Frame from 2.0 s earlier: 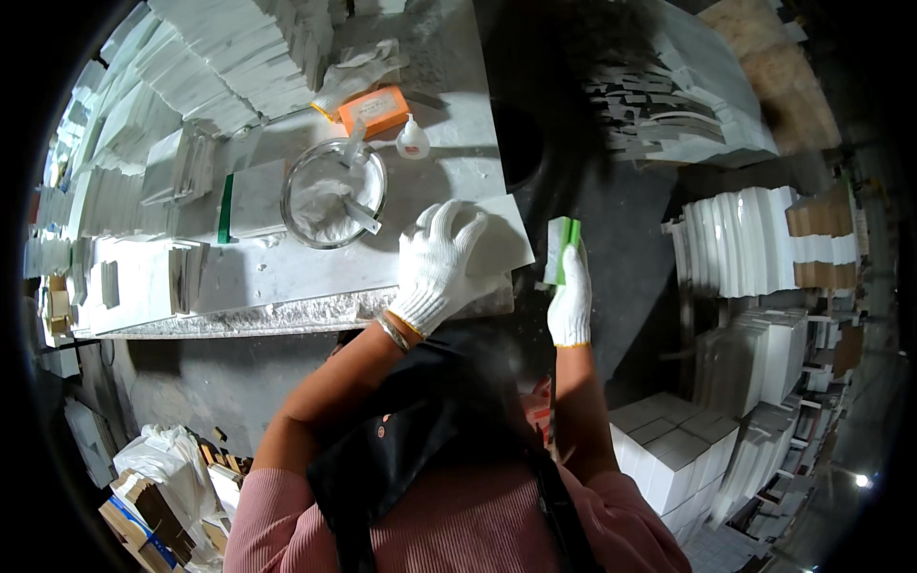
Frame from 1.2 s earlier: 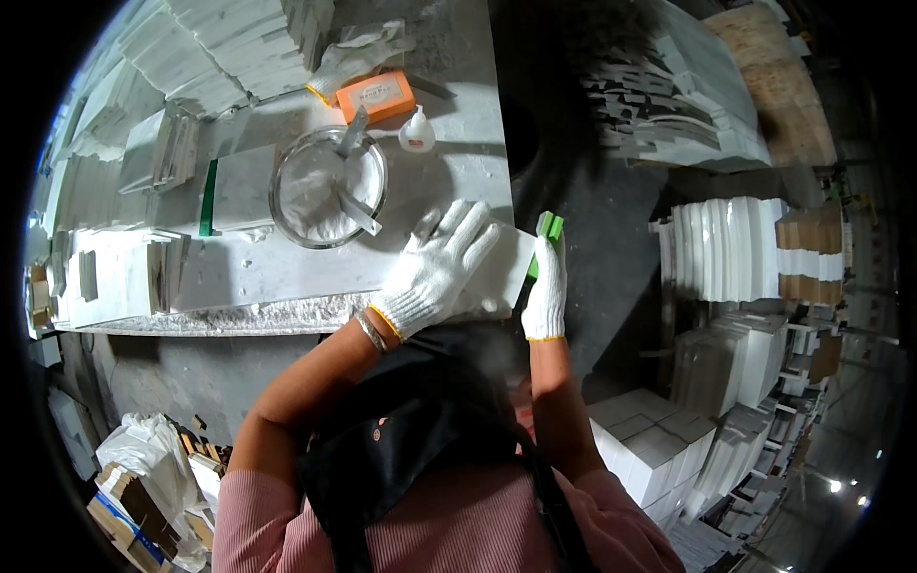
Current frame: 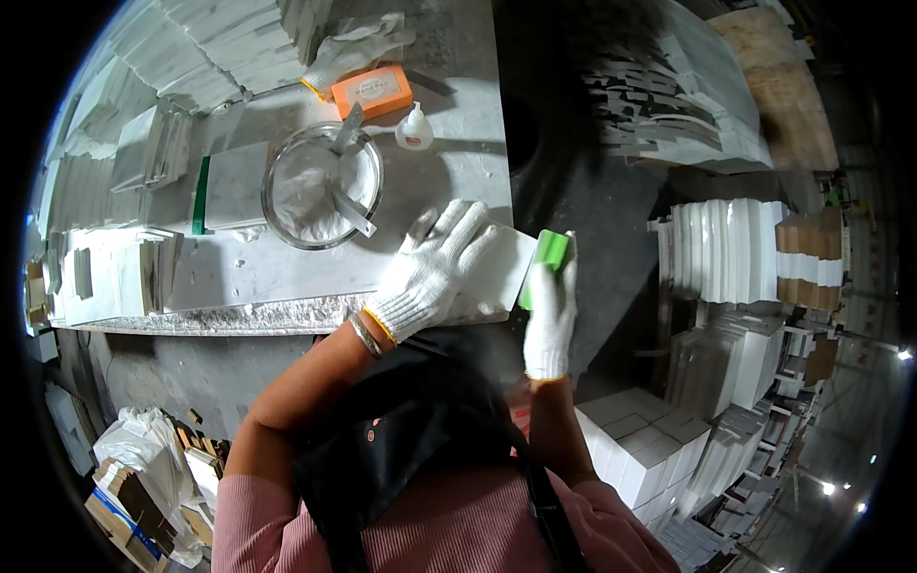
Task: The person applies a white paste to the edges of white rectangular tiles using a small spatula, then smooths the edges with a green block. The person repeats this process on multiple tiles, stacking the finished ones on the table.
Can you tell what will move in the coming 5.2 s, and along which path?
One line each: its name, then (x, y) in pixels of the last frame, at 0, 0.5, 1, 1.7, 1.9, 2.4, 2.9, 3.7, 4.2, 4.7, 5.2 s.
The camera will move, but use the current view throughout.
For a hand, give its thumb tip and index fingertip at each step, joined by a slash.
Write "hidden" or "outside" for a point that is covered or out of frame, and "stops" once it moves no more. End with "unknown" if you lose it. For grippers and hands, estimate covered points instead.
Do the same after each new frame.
white square tile: (490, 262) (486, 261) (490, 260) (489, 254) (490, 250) (489, 249) (489, 248) (467, 253) stops
green sanding block: (545, 268) (546, 246) (552, 251) (555, 184) (488, 154) (479, 153) stops
small flat metal spatula: (354, 215) (354, 215) (354, 215) (354, 215) (354, 215) (354, 215) (354, 215) (422, 189) (491, 245) (487, 235) (474, 297)
left hand: (474, 298)/(490, 227) (468, 298)/(488, 228) (475, 298)/(489, 226) (516, 307)/(488, 226) (503, 298)/(479, 227) (492, 289)/(476, 211) (483, 288)/(477, 212) (459, 302)/(446, 224) (451, 304)/(442, 224) stops
right hand: (539, 261)/(564, 235) (544, 242)/(565, 221) (555, 248)/(562, 225) (553, 179)/(572, 154) (487, 155)/(515, 120) (536, 228)/(545, 209) (535, 234)/(541, 217) (457, 199)/(447, 174) (520, 254)/(508, 235) (517, 242)/(507, 226) (502, 302)/(492, 285)

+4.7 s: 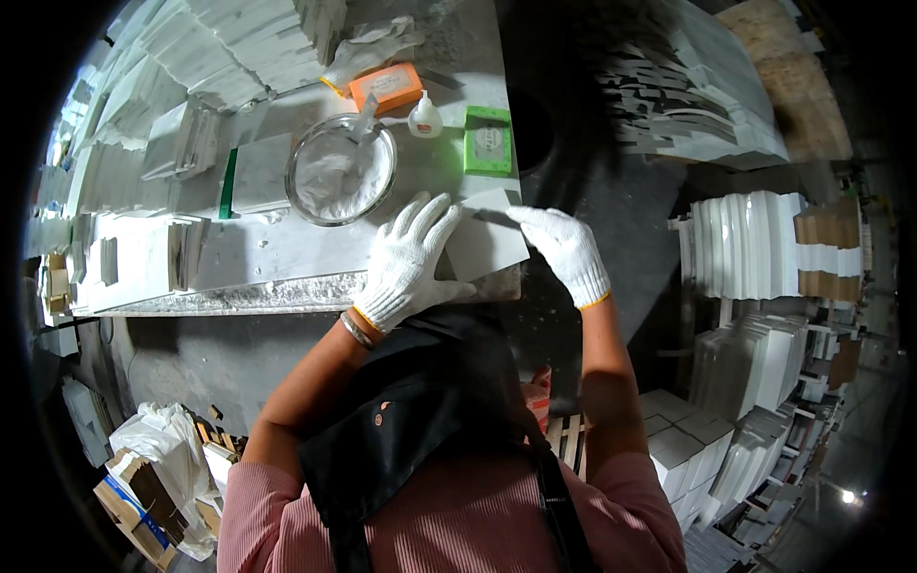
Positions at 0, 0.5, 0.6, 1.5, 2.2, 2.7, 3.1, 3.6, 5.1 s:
white square tile: (481, 235) (481, 233) (482, 233) (486, 225) (481, 217) (479, 216) (482, 216) (484, 218) (489, 239)
small flat metal spatula: (497, 218) (484, 277) (514, 263) (551, 210) (496, 220) (485, 229) (496, 225) (505, 209) (563, 228)
left hand: (462, 288)/(454, 208) (465, 290)/(454, 206) (471, 295)/(465, 212) (470, 231)/(473, 207) (459, 225)/(470, 200) (463, 225)/(474, 208) (469, 229)/(473, 205) (471, 225)/(468, 204) (492, 219)/(500, 182)
right hand: (527, 225)/(516, 211) (513, 284)/(503, 267) (536, 282)/(529, 258) (580, 226)/(571, 199) (534, 224)/(512, 204) (519, 224)/(493, 210) (535, 226)/(509, 207) (535, 230)/(524, 205) (576, 250)/(573, 235)

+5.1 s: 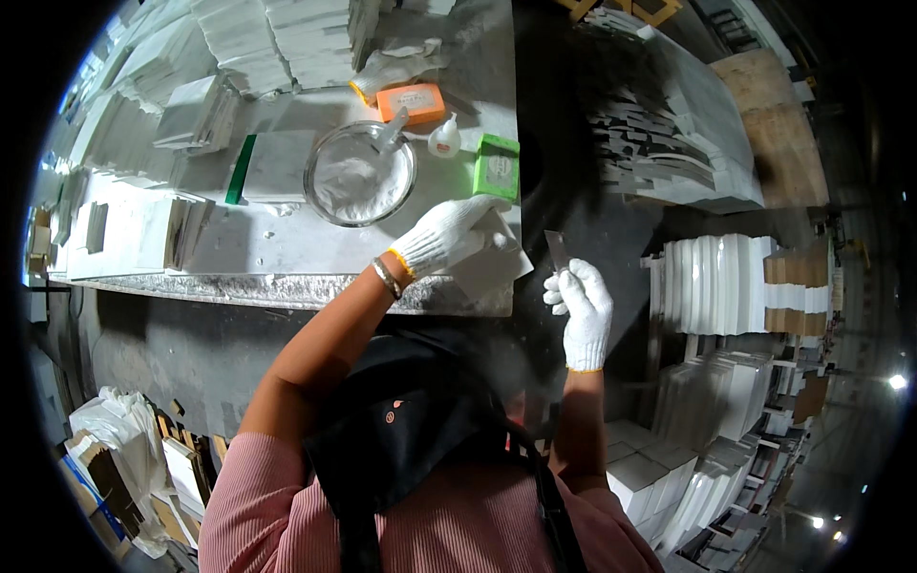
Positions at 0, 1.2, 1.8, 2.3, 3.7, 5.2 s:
small flat metal spatula: (557, 254) (506, 237) (498, 264) (513, 270) (487, 236) (523, 233)
left hand: (494, 239)/(504, 206) (473, 304)/(468, 230) unknown
right hand: (567, 275)/(564, 261) (529, 250)/(520, 233) (522, 278)/(515, 258) (528, 286)/(525, 263) (526, 236)/(504, 217) (551, 257)/(545, 234)

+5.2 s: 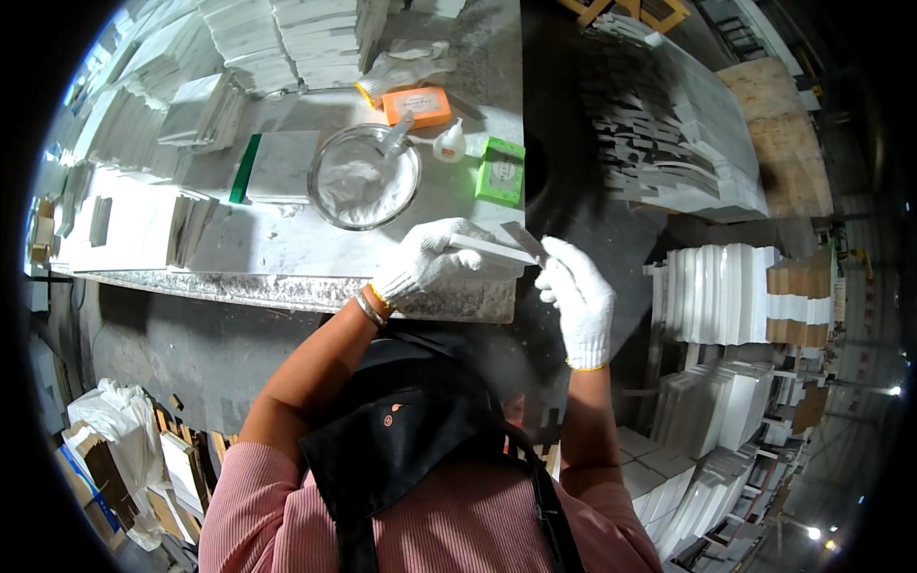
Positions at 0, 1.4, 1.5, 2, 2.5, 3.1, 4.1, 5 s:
white square tile: (493, 249) (415, 295) (402, 296) (392, 294) (422, 309) (430, 297) (429, 279) (444, 269)
green sanding block: (500, 172) (500, 172) (500, 172) (500, 172) (500, 172) (525, 267) (484, 276) (518, 273)
small flat metal spatula: (526, 241) (474, 209) (438, 194) (400, 200) stops
left hand: (481, 265)/(484, 244) (403, 281)/(413, 271) (390, 282)/(400, 268) (377, 279)/(387, 263) (407, 291)/(414, 278) (418, 285)/(425, 267) (417, 250)/(431, 237) (432, 273)/(442, 241)
right hand: (553, 265)/(547, 242) (513, 235)/(518, 192) (475, 215)/(478, 172) (434, 233)/(459, 176) (513, 193)/(541, 165) (518, 292)/(549, 231) (473, 303)/(495, 248) (517, 290)/(517, 240)

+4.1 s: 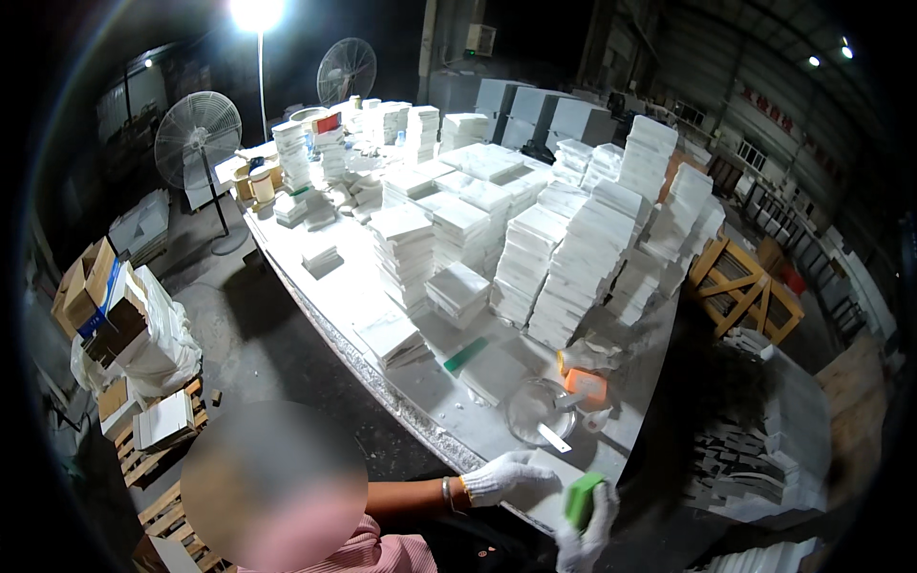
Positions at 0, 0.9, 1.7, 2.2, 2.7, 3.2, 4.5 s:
green sanding block: (582, 500) (599, 510) (578, 519) (591, 503) (610, 478) (590, 474) (590, 474)
left hand: (548, 470)/(557, 468) (550, 487)/(560, 474) (549, 481)/(554, 469) (548, 484)/(554, 472) (553, 489)/(558, 476) (545, 493)/(551, 477) (513, 466)/(530, 478)
right hand: (563, 516)/(596, 487) (593, 520)/(607, 493) (565, 531)/(601, 505) (568, 521)/(607, 494) (602, 484)/(623, 468) (594, 502)/(586, 494) (563, 507)/(558, 503)

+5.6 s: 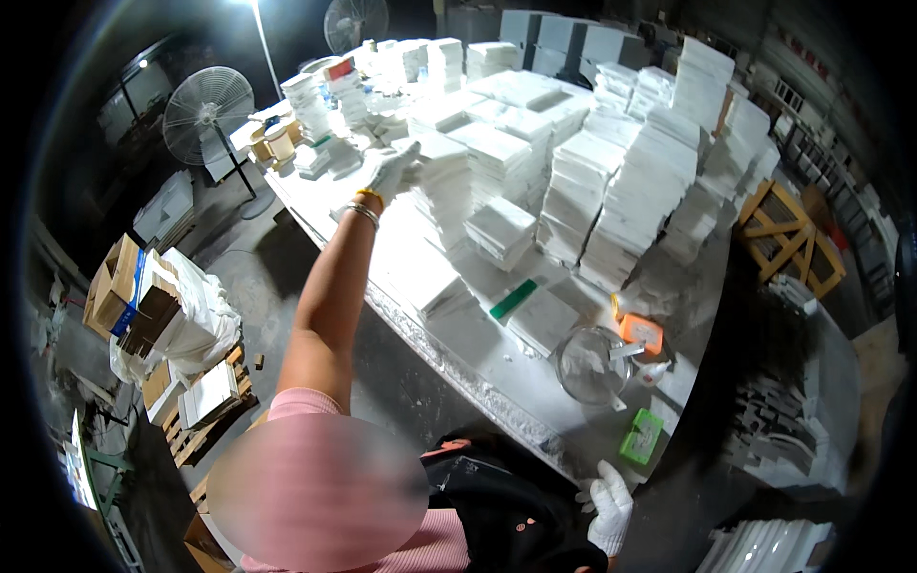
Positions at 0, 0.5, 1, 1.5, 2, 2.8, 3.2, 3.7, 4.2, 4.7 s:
white square tile with gray veins: (543, 318) (543, 318) (532, 313) (576, 448) (610, 479) (597, 484) (593, 471) (596, 470) (615, 464) (589, 471)
left hand: (415, 147)/(411, 157) (519, 341)/(536, 292) (524, 346)/(555, 288) (556, 468)/(595, 414) (567, 458)/(579, 438) (579, 480)/(586, 474) (579, 463)/(589, 460) (562, 423)/(583, 432) (575, 464)/(595, 454) (565, 479)/(585, 460)
right hand: (598, 484)/(601, 465) (591, 489)/(594, 470) (595, 494)/(597, 477) (585, 456)/(583, 445) (620, 496)/(622, 474) (652, 487)/(640, 472) (614, 495)/(607, 491) (618, 495)/(613, 485) (628, 493)/(625, 477) (626, 494)/(608, 485)

